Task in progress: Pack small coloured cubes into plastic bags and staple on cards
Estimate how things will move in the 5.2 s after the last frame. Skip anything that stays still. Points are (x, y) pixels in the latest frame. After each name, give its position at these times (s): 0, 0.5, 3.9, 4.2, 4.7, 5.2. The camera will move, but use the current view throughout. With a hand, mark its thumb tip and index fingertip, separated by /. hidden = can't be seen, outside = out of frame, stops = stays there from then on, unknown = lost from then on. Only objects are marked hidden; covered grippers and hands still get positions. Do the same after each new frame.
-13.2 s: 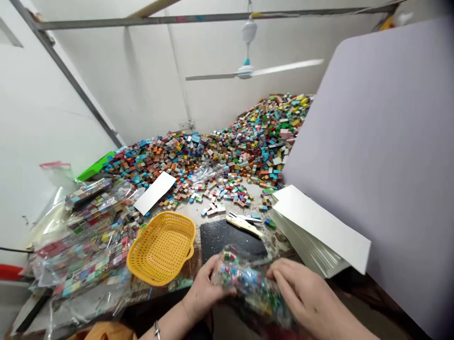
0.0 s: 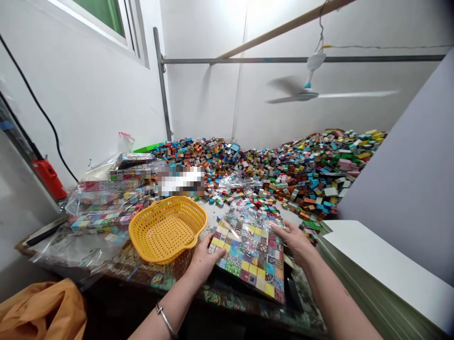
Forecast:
clear plastic bag of coloured cubes: (250, 252) (249, 254) hidden (205, 250) (194, 264) (202, 249)
left hand: (224, 249)/(219, 233) (227, 249)/(217, 223) outside/(199, 323) (187, 276)/(199, 256) (181, 239)/(181, 247) (186, 229)/(180, 221)
right hand: (272, 222)/(279, 219) (288, 218)/(289, 213) unknown

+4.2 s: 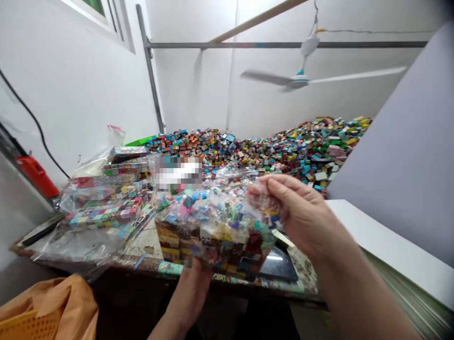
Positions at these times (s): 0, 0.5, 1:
clear plastic bag of coloured cubes: (213, 231) (200, 248) (206, 234)
left hand: (196, 258)/(204, 240) (185, 227)/(185, 234) (188, 218)/(181, 211)
right hand: (272, 181)/(265, 180) (243, 246)/(242, 245) (246, 250)/(243, 245)

